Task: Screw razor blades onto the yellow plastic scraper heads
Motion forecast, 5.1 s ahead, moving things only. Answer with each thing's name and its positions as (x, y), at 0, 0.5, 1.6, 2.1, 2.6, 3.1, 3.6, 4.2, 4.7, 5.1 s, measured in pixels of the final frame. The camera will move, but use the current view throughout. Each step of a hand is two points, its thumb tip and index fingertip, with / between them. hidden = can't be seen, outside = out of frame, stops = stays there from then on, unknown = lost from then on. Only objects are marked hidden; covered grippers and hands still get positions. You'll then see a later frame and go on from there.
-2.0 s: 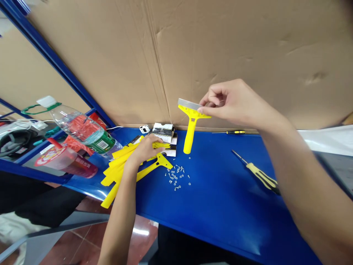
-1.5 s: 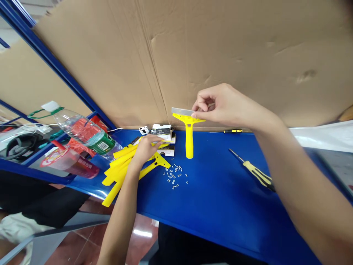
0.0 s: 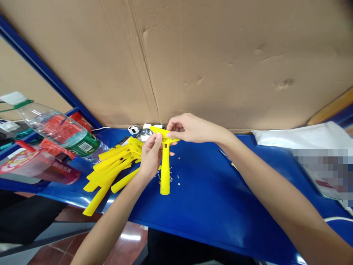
yellow plastic scraper with razor blade: (166, 156) (170, 155) (169, 153) (168, 153) (168, 153) (168, 153) (170, 154) (182, 160) (184, 166) (186, 192)
yellow plastic blade clamp plate: (162, 133) (165, 134) (173, 137) (175, 138) (174, 139) (174, 140) (177, 141) (188, 145) (189, 149) (188, 170)
left hand: (164, 133)/(166, 136) (170, 138)/(161, 124) (174, 140)/(174, 136) (173, 139)/(175, 138) (174, 140)/(177, 140) (176, 142)/(177, 141) (178, 143)/(179, 144) (188, 148)/(188, 148) (190, 151)/(189, 152) (190, 174)/(191, 178)
right hand: (167, 136)/(170, 137) (171, 138)/(174, 137) (173, 138)/(173, 135) (176, 138)/(176, 136) (175, 139)/(175, 136) (173, 138)/(175, 137) (176, 140)/(177, 139) (188, 149)/(192, 146) (189, 152)/(192, 150) (189, 179)/(189, 169)

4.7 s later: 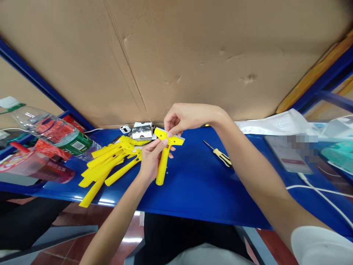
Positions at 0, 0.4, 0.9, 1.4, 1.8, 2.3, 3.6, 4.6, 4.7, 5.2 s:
yellow plastic scraper with razor blade: (165, 152) (167, 174) (145, 212) (135, 212) (136, 217) (150, 208) (151, 208) (140, 200) stops
yellow plastic blade clamp plate: (169, 138) (169, 155) (142, 190) (131, 194) (133, 197) (149, 189) (154, 187) (139, 181) stops
left hand: (170, 139)/(171, 141) (169, 157)/(173, 163) (145, 197)/(150, 200) (134, 201)/(140, 201) (136, 205)/(144, 207) (152, 197)/(157, 196) (158, 187)/(162, 187) (139, 184)/(145, 184) (140, 184)/(145, 184) (142, 185)/(147, 184)
right hand: (168, 140)/(172, 138) (168, 161)/(170, 154) (147, 184)/(156, 175) (168, 181)/(168, 176) (170, 175)/(173, 176) (172, 174)/(173, 175) (158, 201)/(161, 177) (168, 151)/(166, 151) (168, 152)/(166, 152) (168, 154)/(169, 155)

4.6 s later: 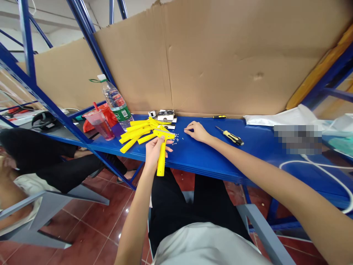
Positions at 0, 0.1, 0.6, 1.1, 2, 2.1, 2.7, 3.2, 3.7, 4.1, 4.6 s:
yellow plastic scraper with razor blade: (163, 148) (164, 148) (165, 149) (170, 151) (174, 155) (175, 155) (176, 147) (177, 141) (164, 139) stops
yellow plastic blade clamp plate: (165, 135) (165, 134) (167, 136) (174, 139) (181, 143) (181, 143) (181, 138) (180, 133) hidden hidden hidden
left hand: (166, 134)/(167, 140) (167, 135)/(168, 141) (168, 135)/(169, 141) (177, 138)/(176, 144) (183, 144)/(183, 150) (183, 144)/(184, 150) (182, 149)/(174, 136) (177, 149)/(187, 136) (170, 140)/(166, 127) (168, 140)/(159, 127) (163, 142)/(156, 125)
right hand: (184, 131)/(183, 131) (184, 131)/(183, 132) (184, 132)/(185, 134) (181, 129)/(183, 131) (172, 141)/(175, 136) (173, 139)/(175, 139) (175, 134)/(178, 137) (178, 123)/(180, 133) (184, 117)/(186, 128) (188, 118)/(196, 125) (183, 124)/(185, 129)

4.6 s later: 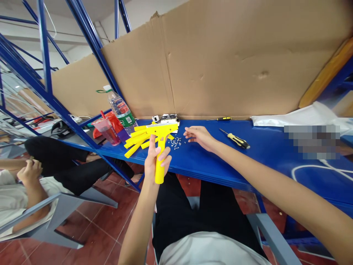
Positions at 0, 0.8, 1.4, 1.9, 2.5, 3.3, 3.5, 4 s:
yellow plastic scraper with razor blade: (162, 146) (164, 145) (169, 148) (172, 150) stops
black and pale yellow screwdriver: (235, 138) (235, 138) (235, 138) (235, 138) (235, 138) (235, 138) (231, 136) (220, 129)
left hand: (162, 148)/(155, 131) (164, 145)/(157, 131) (170, 145)/(165, 136) (175, 146)/(167, 135) (176, 147)/(169, 136) (174, 146)/(170, 137) stops
right hand: (184, 128)/(186, 134) (185, 142)/(185, 144) (183, 131)/(182, 132) (179, 135)/(181, 136) (179, 137)/(182, 135) (183, 131)/(185, 130) (206, 127)/(211, 119) (212, 129)/(217, 131)

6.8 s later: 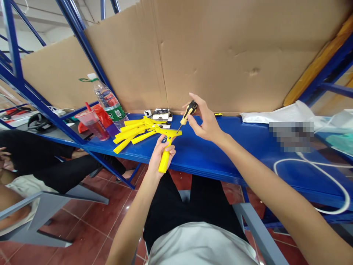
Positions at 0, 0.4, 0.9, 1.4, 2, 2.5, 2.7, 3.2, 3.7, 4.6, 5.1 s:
right hand: (187, 116)/(187, 94) (185, 121)/(186, 97) (184, 122)/(186, 97) (183, 123)/(186, 97) (188, 116)/(190, 94) (185, 119)/(190, 99) (188, 116)/(193, 96) (186, 119)/(190, 97) (184, 119)/(187, 99) (181, 124)/(189, 96) (181, 123)/(188, 96)

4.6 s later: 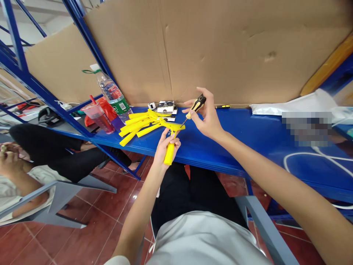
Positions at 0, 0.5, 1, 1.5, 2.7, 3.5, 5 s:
yellow plastic scraper with razor blade: (172, 141) (172, 141) (173, 141) (174, 141) (173, 141) (171, 140) (161, 136)
black and pale yellow screwdriver: (193, 110) (193, 111) (194, 110) (194, 111) (193, 109) (191, 109) (185, 113)
left hand: (176, 135)/(169, 125) (176, 134)/(168, 123) (176, 134)/(170, 128) (179, 136)/(171, 128) (178, 137)/(170, 129) (175, 136)/(167, 127) (165, 133)/(157, 124)
right hand: (187, 116)/(196, 86) (188, 115)/(195, 86) (190, 112)/(195, 90) (189, 112)/(194, 90) (191, 112)/(195, 87) (192, 111)/(194, 89) (183, 117)/(188, 105)

